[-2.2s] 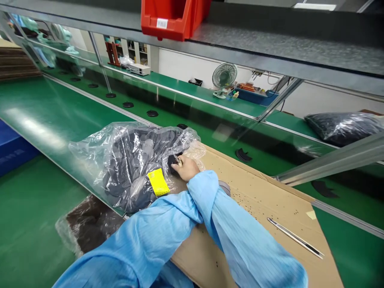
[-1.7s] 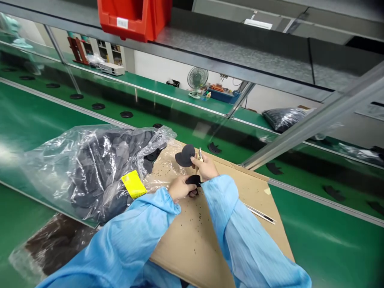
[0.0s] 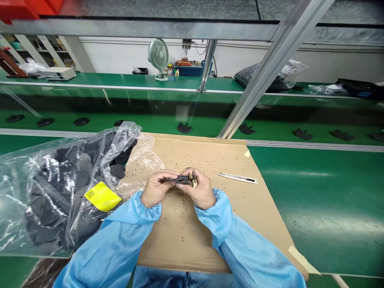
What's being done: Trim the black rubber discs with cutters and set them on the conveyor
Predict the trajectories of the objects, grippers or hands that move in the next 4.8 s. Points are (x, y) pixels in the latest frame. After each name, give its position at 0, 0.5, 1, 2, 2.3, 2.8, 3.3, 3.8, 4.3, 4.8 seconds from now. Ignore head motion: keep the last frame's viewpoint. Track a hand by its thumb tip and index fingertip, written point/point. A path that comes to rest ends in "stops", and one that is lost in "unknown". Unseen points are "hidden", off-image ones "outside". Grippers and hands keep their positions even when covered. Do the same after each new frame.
metal cutters: (193, 178) (189, 179) (185, 185) (213, 168) (211, 169) (206, 169) (203, 168) (182, 176) (182, 176) (185, 174)
black rubber disc: (181, 179) (179, 176) (175, 180) (157, 132) (154, 124) (147, 126) stops
curved black piece with stem: (172, 179) (173, 172) (175, 177) (157, 131) (154, 123) (147, 126) stops
curved black piece with stem: (184, 128) (184, 128) (184, 128) (184, 128) (184, 128) (185, 121) (170, 163) (163, 169) (163, 170) (161, 166)
left hand: (177, 181)/(177, 178) (175, 176)/(174, 170) (174, 176)/(177, 173) unknown
right hand: (177, 184)/(183, 178) (179, 180)/(179, 174) (181, 182)/(174, 178) (206, 162)/(205, 164) (202, 163)/(206, 163) (197, 163)/(204, 163) (197, 168)/(197, 160) (179, 179)/(180, 167) (181, 179)/(179, 170) (183, 178)/(180, 170)

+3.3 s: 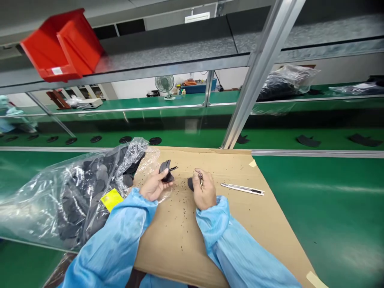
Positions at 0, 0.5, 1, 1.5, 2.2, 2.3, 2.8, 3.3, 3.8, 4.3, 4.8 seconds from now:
metal cutters: (200, 177) (181, 184) (181, 184) (184, 183) (176, 191) (175, 192) (175, 194) (178, 195) (197, 179) (195, 181) (192, 185)
black rubber disc: (191, 184) (191, 184) (191, 184) (191, 184) (191, 184) (191, 184) (191, 184) (191, 184) (191, 184) (190, 186) (179, 189)
curved black piece with stem: (166, 170) (159, 176) (159, 176) (158, 173) (161, 181) (162, 182) (164, 184) (167, 185) (167, 177) (162, 174) (167, 177)
left hand: (168, 168)/(167, 168) (166, 177)/(166, 173) (166, 178)/(165, 175) (165, 176)/(163, 170) (165, 177)/(168, 174) (166, 178)/(169, 174) (168, 179)/(171, 176) (169, 180)/(172, 178) (165, 175)/(163, 174) (169, 178)/(167, 176) (177, 189)/(176, 174)
right hand: (194, 176)/(195, 170) (178, 187)/(179, 176) (180, 187)/(179, 179) (182, 186)/(180, 179) (176, 194)/(172, 185) (175, 195)/(172, 186) (177, 198)/(172, 189) (179, 198)/(173, 195) (197, 183)/(195, 176) (198, 185)/(193, 180) (184, 189)/(185, 184)

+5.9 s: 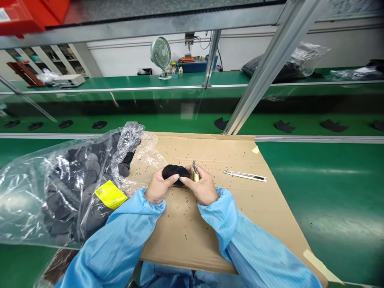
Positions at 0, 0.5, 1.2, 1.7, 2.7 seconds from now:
metal cutters: (195, 172) (195, 173) (188, 182) (191, 178) (199, 168)
clear plastic bag of discs: (73, 186) (73, 186) (73, 186) (73, 186) (79, 177)
black rubber disc: (181, 175) (181, 176) (176, 177) (177, 173) (157, 128)
curved black piece with stem: (171, 172) (171, 172) (175, 175) (177, 171) (157, 128)
left hand: (179, 176)/(178, 169) (178, 175)/(179, 170) (176, 173)/(180, 171) (177, 171)/(177, 166) (137, 177)/(134, 162)
right hand: (181, 178)/(185, 170) (180, 178)/(185, 171) (183, 181)/(177, 179) (186, 176)/(183, 173) (191, 167)/(191, 165)

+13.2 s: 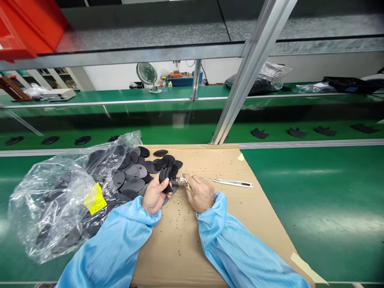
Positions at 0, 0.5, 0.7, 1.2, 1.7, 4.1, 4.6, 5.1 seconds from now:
metal cutters: (184, 182) (191, 181) (193, 181) (183, 186) (176, 194) hidden hidden (192, 184)
curved black piece with stem: (165, 179) (168, 179) (169, 177) (165, 180) (165, 187) hidden hidden (169, 179)
left hand: (170, 179)/(167, 179) (174, 181)/(169, 176) (174, 181)/(168, 174) (164, 175)/(164, 171) (169, 180)/(173, 175) unknown
right hand: (187, 184)/(182, 175) (187, 182)/(184, 175) (188, 181)/(186, 173) (182, 189)/(178, 179) (180, 198)/(173, 184) unknown

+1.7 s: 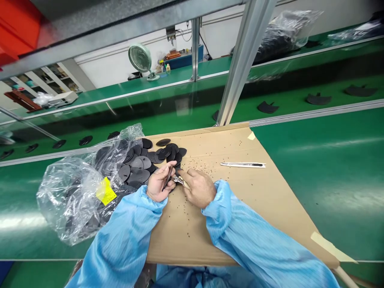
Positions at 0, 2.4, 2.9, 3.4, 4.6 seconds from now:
metal cutters: (181, 182) hidden hidden (196, 170) (194, 169)
curved black piece with stem: (168, 176) hidden hidden (172, 168) (170, 172)

